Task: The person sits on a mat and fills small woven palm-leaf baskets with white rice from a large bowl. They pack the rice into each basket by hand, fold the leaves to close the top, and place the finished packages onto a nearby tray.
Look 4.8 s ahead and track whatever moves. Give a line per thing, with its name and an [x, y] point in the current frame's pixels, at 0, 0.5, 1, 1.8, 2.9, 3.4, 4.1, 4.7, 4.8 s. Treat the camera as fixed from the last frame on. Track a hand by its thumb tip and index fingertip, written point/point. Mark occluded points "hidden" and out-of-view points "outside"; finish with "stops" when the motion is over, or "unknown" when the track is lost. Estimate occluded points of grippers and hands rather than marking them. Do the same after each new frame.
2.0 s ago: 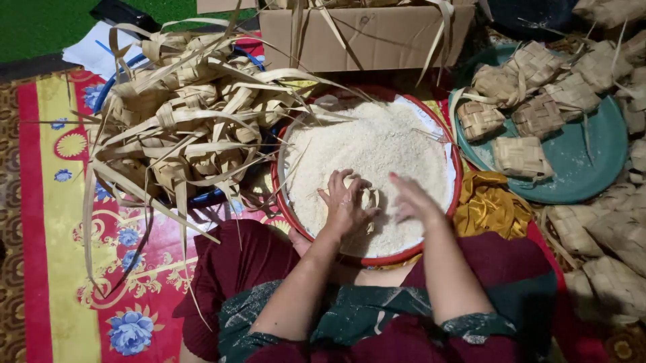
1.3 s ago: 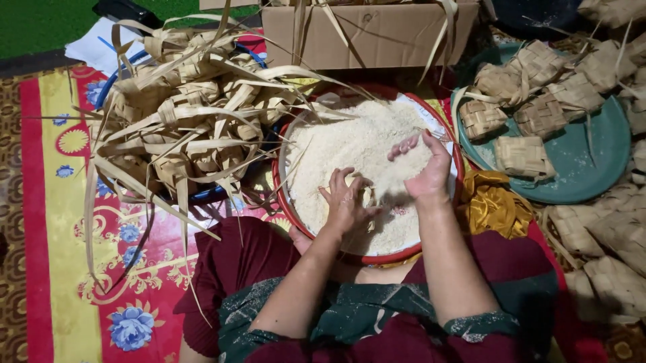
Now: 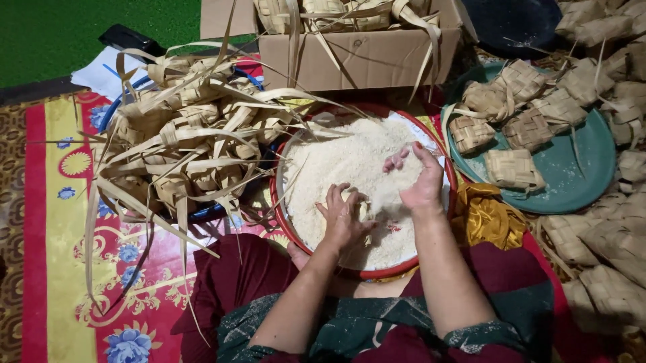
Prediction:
right hand: [418, 145]/[406, 157] [398, 183]/[408, 192] [410, 165]/[396, 164] [414, 156]/[409, 169] [408, 148]/[390, 163] [396, 180]/[389, 179] [415, 149]/[399, 163] [398, 182]/[394, 188] [397, 172]/[386, 171]

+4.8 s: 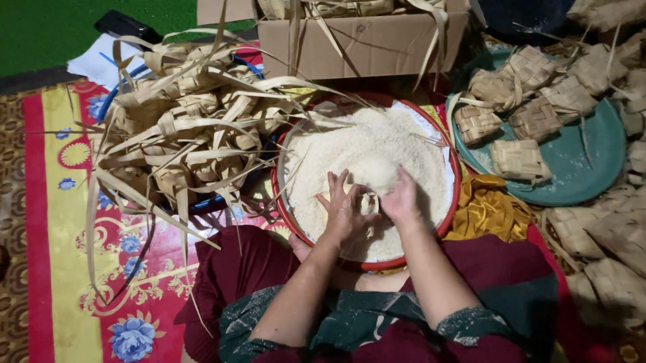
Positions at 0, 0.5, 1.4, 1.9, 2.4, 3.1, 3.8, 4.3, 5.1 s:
right hand: [399, 165]/[388, 163] [426, 139]/[410, 155] [425, 156]/[410, 165] [393, 162]/[391, 168] [396, 163]/[385, 160] [416, 140]/[400, 151] [421, 151]/[408, 159] [417, 134]/[397, 149] [422, 142]/[405, 154]

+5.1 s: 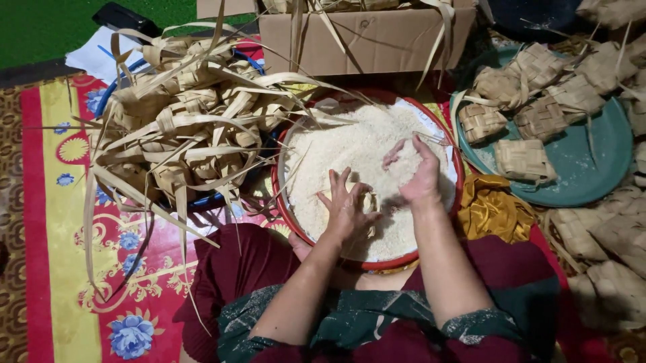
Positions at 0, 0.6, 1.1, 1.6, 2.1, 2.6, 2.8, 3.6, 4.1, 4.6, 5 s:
right hand: [425, 138]/[408, 150] [392, 185]/[387, 192] [356, 274]/[364, 269] [407, 173]/[404, 169] [406, 160]/[393, 163] [431, 136]/[415, 153] [413, 145]/[403, 159] [416, 142]/[404, 151] [417, 132]/[402, 157] [409, 168]/[401, 170] [427, 125]/[411, 144]

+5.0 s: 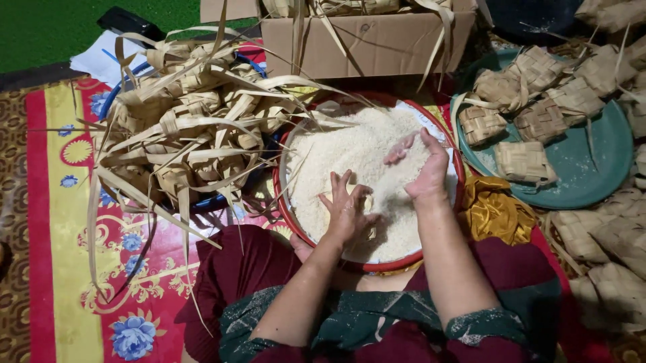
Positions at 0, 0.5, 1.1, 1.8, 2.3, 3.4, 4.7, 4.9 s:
pale woven palm-leaf basket: [365, 208] [370, 207] [365, 206] [352, 211] [346, 213] [345, 208] [356, 200] [360, 202]
left hand: [379, 218]/[370, 195] [380, 216]/[370, 192] [384, 219]/[370, 184] [341, 190]/[345, 182] [313, 174]/[321, 176] [335, 182]/[338, 179] [334, 175]/[334, 170] [348, 181]/[345, 181]
right hand: [426, 128]/[411, 147] [370, 183]/[376, 194] [371, 194]/[370, 183] [339, 237]/[362, 193] [349, 228]/[361, 192] [342, 225]/[350, 201] [368, 208]/[376, 175] [369, 202]/[388, 167]

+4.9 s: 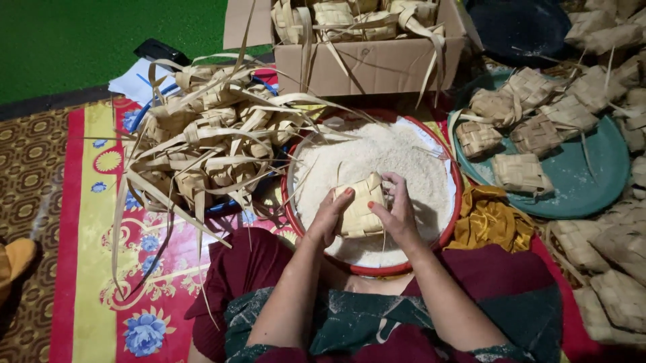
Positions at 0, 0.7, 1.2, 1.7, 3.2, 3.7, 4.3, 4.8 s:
pale woven palm-leaf basket: [360, 208] [377, 194] [372, 202] [367, 215] [371, 213] [366, 202] [359, 187] [279, 138]
left hand: [350, 189]/[347, 190] [397, 240]/[355, 160] [355, 245]/[355, 186] [359, 190]/[362, 188] [361, 199]/[364, 196] [355, 182]/[359, 188] [348, 155]/[346, 157] [262, 106]/[264, 111]
right hand: [368, 205]/[386, 174] [392, 190]/[387, 187] [370, 203]/[384, 173] [375, 217]/[370, 199] [366, 202]/[365, 183] [369, 234]/[374, 217] [380, 224]/[381, 191] [378, 215]/[377, 190]

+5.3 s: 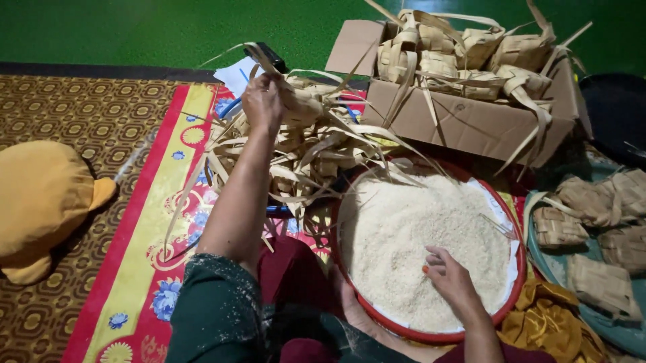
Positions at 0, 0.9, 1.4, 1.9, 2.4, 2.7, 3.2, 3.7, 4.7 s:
pale woven palm-leaf basket: [298, 105] [256, 121] hidden hidden hidden hidden hidden hidden hidden
left hand: [272, 80]/[278, 78] [227, 113]/[225, 113] [261, 89]/[218, 81] [559, 217]/[567, 199] [613, 242]/[637, 236] outside outside outside outside
right hand: [427, 265]/[426, 249] [426, 249]/[424, 243] [433, 263]/[425, 249] outside outside outside outside outside outside

